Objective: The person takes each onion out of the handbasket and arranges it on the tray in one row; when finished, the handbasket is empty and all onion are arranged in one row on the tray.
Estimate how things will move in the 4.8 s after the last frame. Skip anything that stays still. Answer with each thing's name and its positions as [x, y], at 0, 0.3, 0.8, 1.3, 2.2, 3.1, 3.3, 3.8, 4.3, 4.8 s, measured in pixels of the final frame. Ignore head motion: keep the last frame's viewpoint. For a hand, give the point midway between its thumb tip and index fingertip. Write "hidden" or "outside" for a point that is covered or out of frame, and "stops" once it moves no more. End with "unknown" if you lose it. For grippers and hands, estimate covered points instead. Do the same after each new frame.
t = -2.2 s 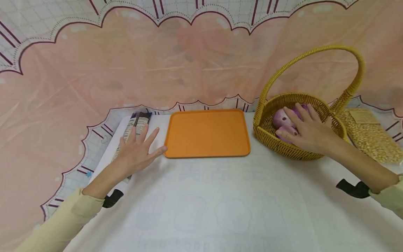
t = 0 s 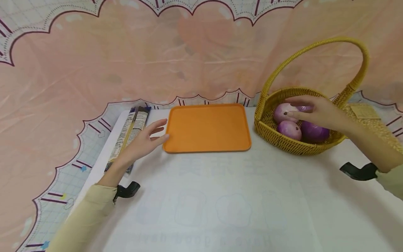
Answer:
left hand: [164, 128] [161, 123] [159, 118] [162, 126] [164, 132] unknown
right hand: [284, 109] [290, 102] [295, 83] [283, 86] [277, 94] [273, 107] [273, 110] [272, 113] [269, 111] [266, 114]

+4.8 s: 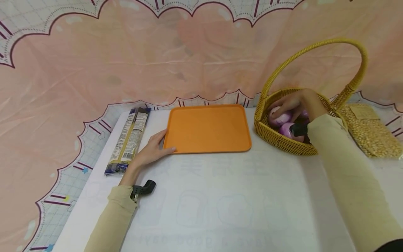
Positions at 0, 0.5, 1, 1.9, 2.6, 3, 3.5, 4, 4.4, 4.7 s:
pale purple and white onion: [280, 116] [278, 117] [278, 116] [281, 107] [282, 99] [283, 107] [282, 113] [281, 115] [265, 125] [243, 118]
right hand: [265, 115] [262, 116] [262, 117] [264, 108] [267, 94] [268, 102] [270, 109] [268, 114] [254, 125] [230, 115]

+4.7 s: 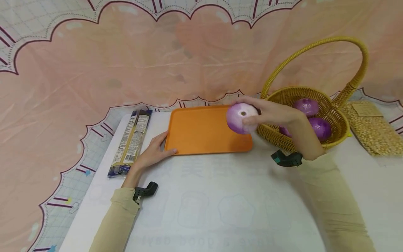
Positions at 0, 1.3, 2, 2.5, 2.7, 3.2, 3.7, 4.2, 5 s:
pale purple and white onion: [242, 118] [180, 109] [178, 111] stops
right hand: [230, 115] [174, 106] [172, 108] [171, 108] [171, 109] [171, 109] [170, 110] [170, 111] [190, 105]

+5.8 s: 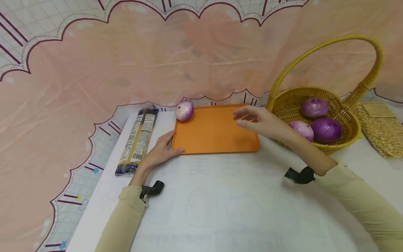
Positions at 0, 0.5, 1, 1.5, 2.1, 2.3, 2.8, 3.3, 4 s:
right hand: [230, 120] [250, 113] [281, 106] [291, 103] [295, 91] [296, 91] [293, 96] [294, 103] [293, 105]

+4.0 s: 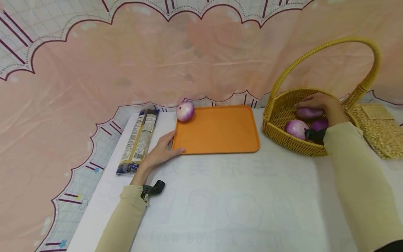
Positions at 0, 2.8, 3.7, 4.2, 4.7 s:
purple onion: [310, 110] hidden [293, 122] [274, 130] [250, 132]

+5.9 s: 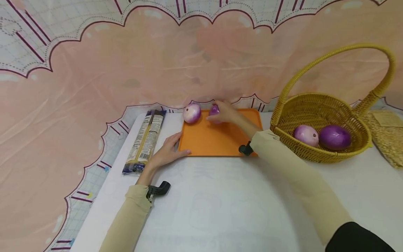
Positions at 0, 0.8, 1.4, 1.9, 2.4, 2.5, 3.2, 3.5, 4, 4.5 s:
right hand: [206, 112] [203, 113] [201, 112] [201, 111] [200, 111] [200, 111] [199, 112] [199, 112] [200, 111] [204, 91]

